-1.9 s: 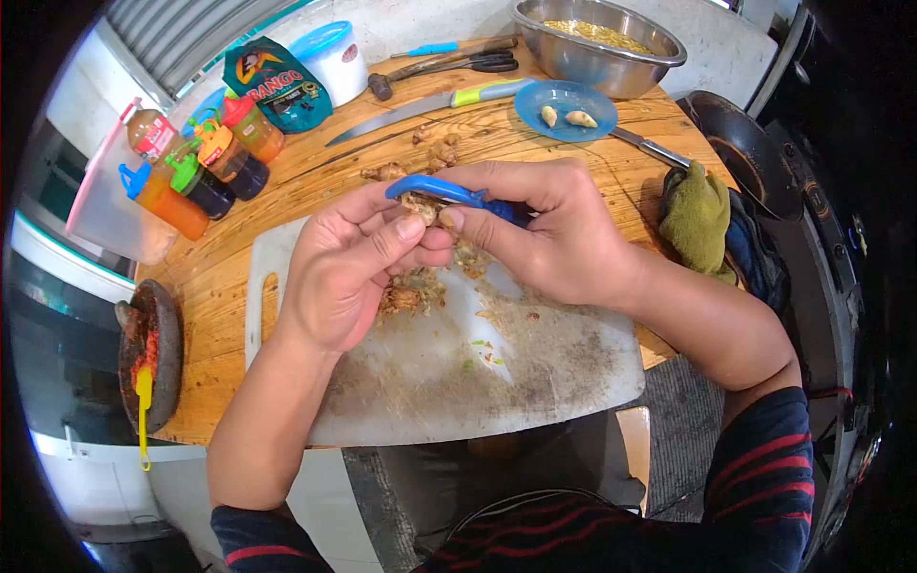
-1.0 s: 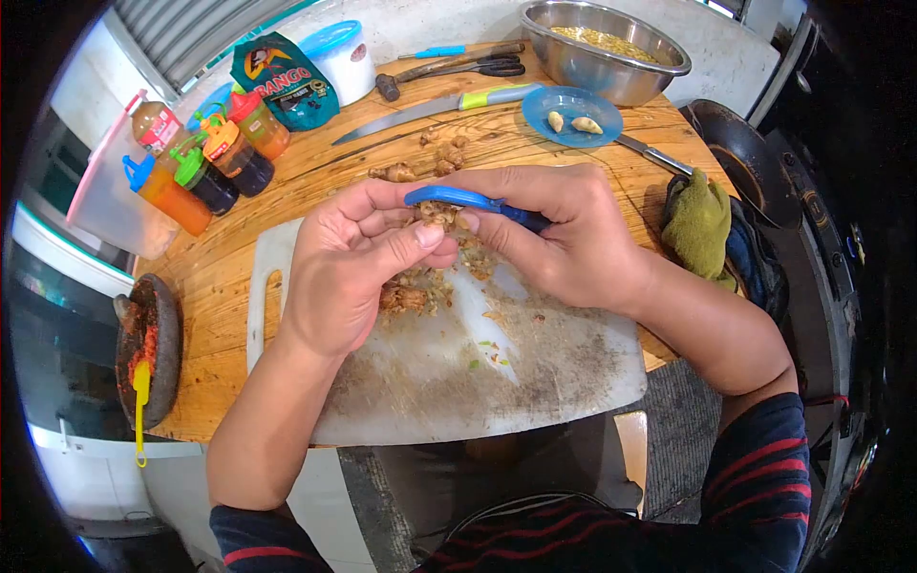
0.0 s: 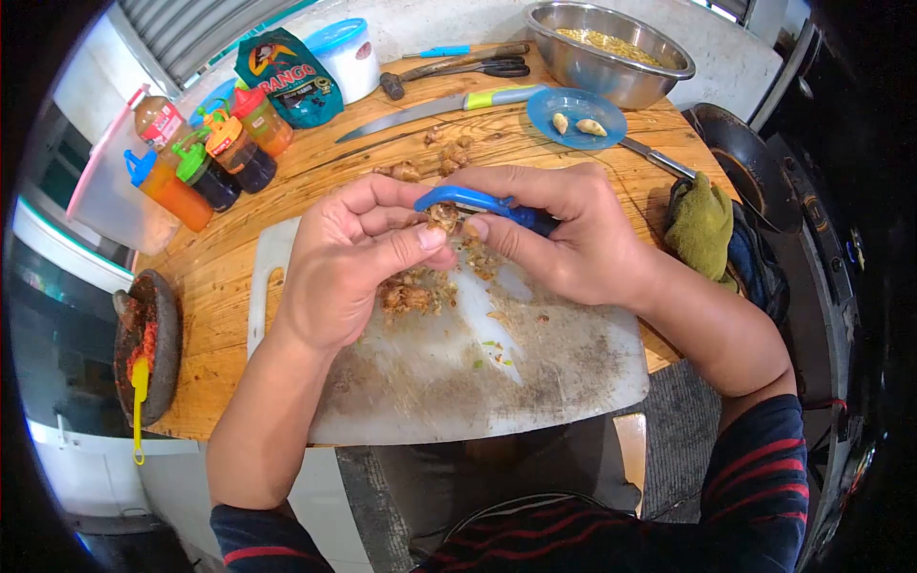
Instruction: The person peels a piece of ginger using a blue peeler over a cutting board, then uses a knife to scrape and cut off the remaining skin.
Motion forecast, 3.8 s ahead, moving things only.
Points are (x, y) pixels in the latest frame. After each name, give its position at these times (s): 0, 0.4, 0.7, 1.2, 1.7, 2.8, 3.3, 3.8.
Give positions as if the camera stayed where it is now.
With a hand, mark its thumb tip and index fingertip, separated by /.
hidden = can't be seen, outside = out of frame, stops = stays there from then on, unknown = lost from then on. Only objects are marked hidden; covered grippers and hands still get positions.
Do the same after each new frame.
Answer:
small piece of ginger: (443, 219) (445, 211) (448, 218) (454, 223) (435, 208) (429, 190) (379, 158) (385, 161)
blue peeler: (500, 208) (511, 176) (503, 203) (506, 193) (508, 189) (513, 167) (506, 245) (506, 245)
steel knife with dark handle: (635, 146) (635, 146) (635, 146) (635, 146) (635, 146) (635, 146) (635, 146) (656, 136)
left hand: (433, 224)/(433, 195) (437, 223)/(436, 193) (435, 222)/(439, 194) (434, 228)/(448, 204) (427, 218)/(436, 178) (429, 210)/(437, 170) (369, 165)/(376, 135) (377, 171)/(383, 138)
right hand: (476, 220)/(454, 176) (485, 195)/(468, 162) (485, 217)/(460, 178) (481, 212)/(471, 191) (487, 204)/(469, 160) (494, 185)/(481, 154) (629, 108)/(639, 92) (674, 149)/(682, 140)

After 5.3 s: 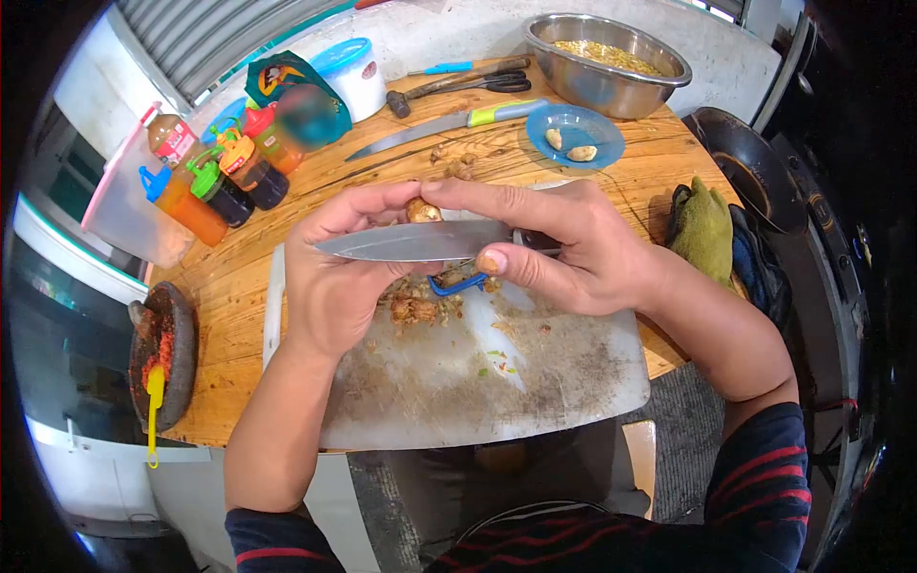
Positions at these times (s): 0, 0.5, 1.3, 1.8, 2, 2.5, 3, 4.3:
steel knife with dark handle: (456, 239) (451, 249) (456, 185) (449, 239) (450, 242) (462, 186) (463, 243) (460, 238)
left hand: (419, 243)/(416, 182) (429, 254)/(417, 194) (418, 229)/(416, 180) (419, 244)/(422, 185) (420, 246)/(423, 186) (414, 232)/(423, 183) (412, 247)/(430, 199) (413, 241)/(425, 202)
right hand: (486, 259)/(442, 187) (480, 270)/(442, 204) (491, 211)/(461, 162) (478, 258)/(442, 189) (483, 262)/(444, 191) (500, 222)/(463, 171) (496, 255)/(449, 192) (497, 247)/(460, 190)

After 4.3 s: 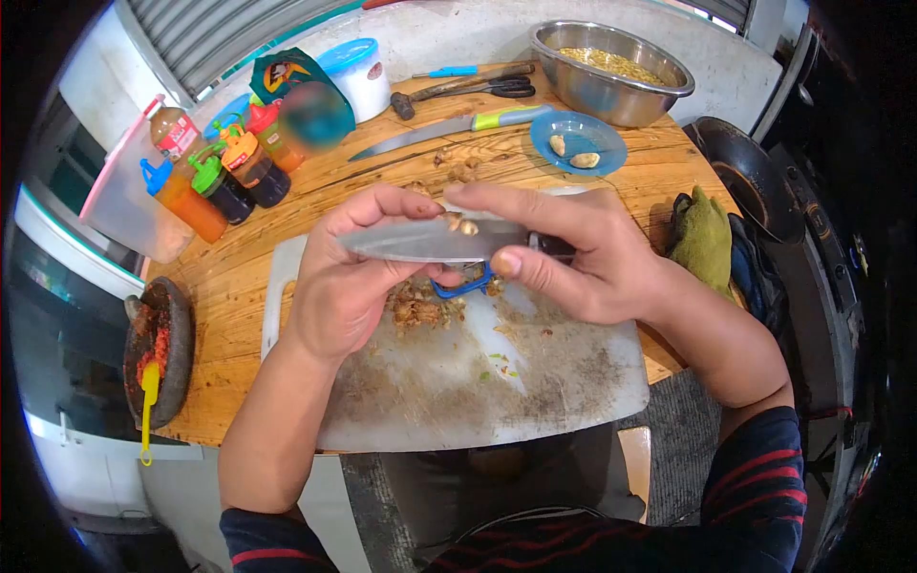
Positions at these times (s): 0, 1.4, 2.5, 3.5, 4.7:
steel knife with dark handle: (471, 239) (467, 258) (462, 258) (463, 247) (465, 236)
left hand: (422, 241)/(434, 203) (406, 250)/(422, 215) (400, 246)/(419, 208) (453, 267)/(451, 227) (441, 252)/(437, 203)
right hand: (506, 250)/(470, 193) (495, 274)/(457, 206) (487, 278)/(456, 200) (491, 272)/(463, 208) (488, 261)/(466, 184)

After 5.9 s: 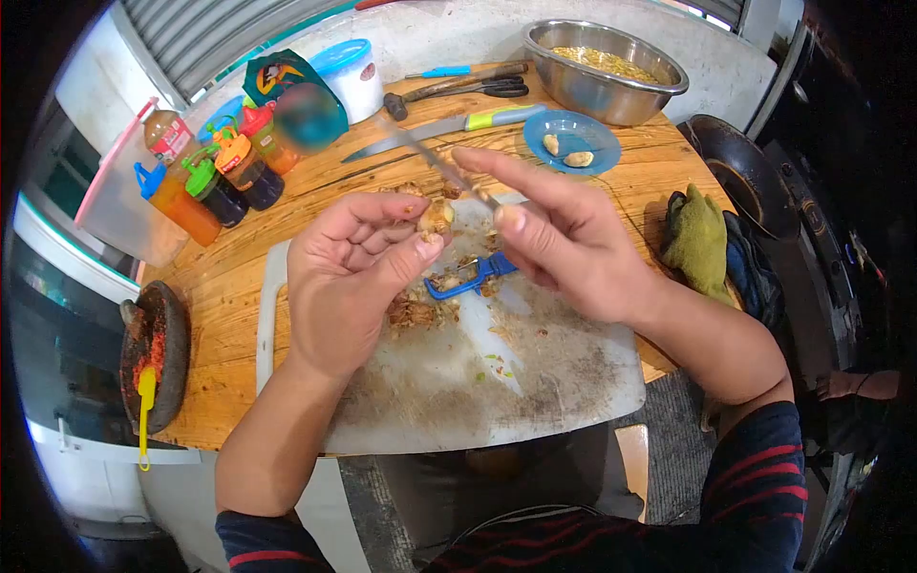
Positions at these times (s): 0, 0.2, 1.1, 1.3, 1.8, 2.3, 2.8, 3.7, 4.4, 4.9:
steel knife with dark handle: (467, 182) (461, 242) (460, 240) (459, 248) (456, 232) (461, 230) (459, 230) (462, 222) (457, 241) (457, 248)
left hand: (424, 240)/(413, 202) (424, 246)/(414, 202) (423, 244)/(411, 206) (425, 252)/(412, 208) (436, 254)/(426, 222) (419, 238)/(407, 193) (429, 256)/(426, 227) (420, 236)/(417, 200) (395, 220)/(411, 172) (392, 220)/(420, 184)
right hand: (502, 210)/(466, 158) (482, 260)/(455, 182) (488, 260)/(457, 188) (486, 267)/(454, 196) (483, 258)/(462, 195) (484, 250)/(461, 185) (478, 256)/(459, 194) (482, 247)/(453, 197) (485, 265)/(451, 195) (490, 270)/(453, 204)

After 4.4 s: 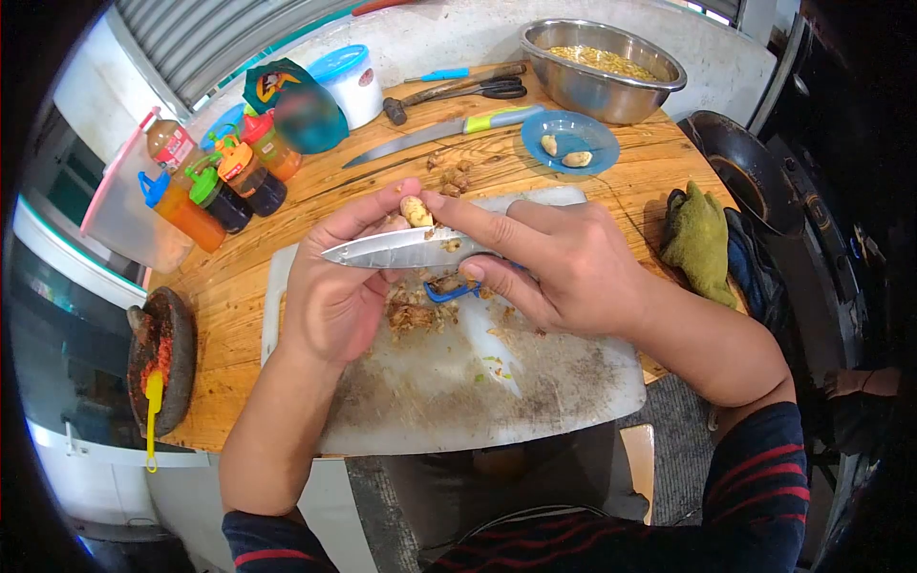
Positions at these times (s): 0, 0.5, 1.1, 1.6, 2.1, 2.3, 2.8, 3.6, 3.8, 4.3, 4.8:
small piece of ginger: (415, 212) (415, 219) (414, 219) (416, 220) (418, 224) (419, 225) (420, 228) (425, 230) (426, 231) (424, 228) (421, 225)
steel knife with dark handle: (450, 245) (449, 252) (452, 258) (455, 253) (453, 248) (457, 238) (456, 259) (456, 253) (456, 260) (455, 249) (469, 185)
left hand: (389, 226)/(404, 178) (386, 226)/(413, 190) (395, 241)/(407, 187) (398, 242)/(407, 187) (401, 243)/(412, 194) (409, 236)/(422, 192) (394, 247)/(405, 196) (411, 255)/(417, 211) (404, 250)/(406, 205) (411, 253)/(417, 210) (402, 232)/(407, 183)
right hand: (478, 268)/(442, 200) (483, 273)/(444, 209) (480, 275)/(441, 203) (478, 270)/(438, 205) (484, 269)/(449, 210) (469, 259)/(435, 196) (481, 275)/(443, 207) (479, 272)/(439, 208) (486, 275)/(446, 212) (479, 269)/(442, 213) (496, 219)/(468, 178)

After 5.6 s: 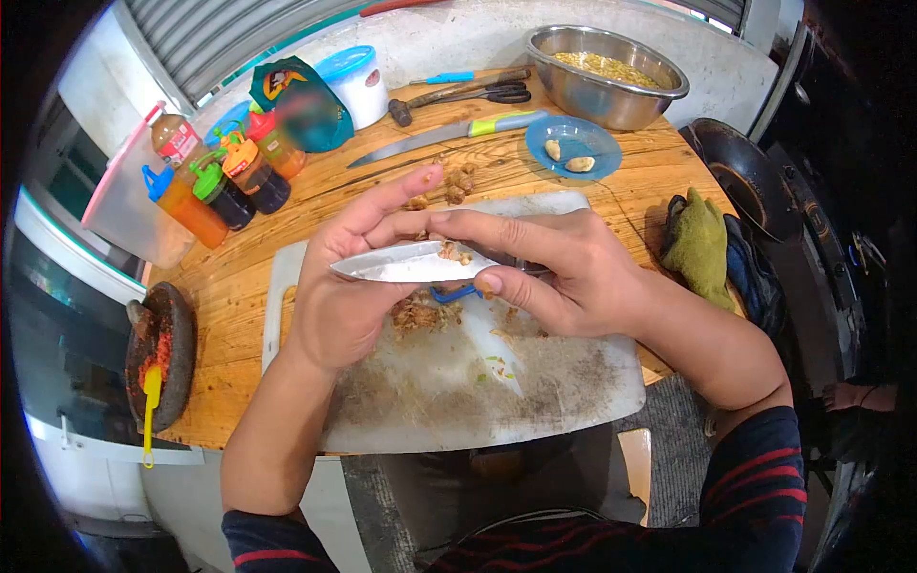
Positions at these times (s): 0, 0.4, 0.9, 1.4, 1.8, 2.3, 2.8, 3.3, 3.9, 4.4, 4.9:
small piece of ginger: (436, 238) (440, 244) (429, 211) (430, 226) (430, 221) (429, 215) (428, 210) (428, 218) stops
steel knife with dark handle: (460, 259) (473, 221) (465, 237) (459, 253) (460, 252) (457, 248) (462, 236) (458, 245) (462, 238) (455, 255) (479, 175)
left hand: (432, 263)/(431, 168) (434, 245)/(430, 168) (401, 233)/(413, 183) (396, 247)/(423, 201) (400, 244)/(425, 203) (415, 258)/(428, 222) (402, 235)/(418, 194) (410, 247)/(428, 196) (423, 249)/(438, 212) (417, 256)/(429, 214) (418, 231)/(424, 202)
right hand: (487, 276)/(450, 219) (492, 242)/(456, 192) (490, 254)/(461, 186) (485, 271)/(447, 203) (486, 267)/(453, 206) (487, 266)/(454, 210) (489, 254)/(458, 196) (499, 259)/(458, 202) (489, 265)/(453, 204) (482, 274)/(449, 203) (501, 213)/(473, 171)

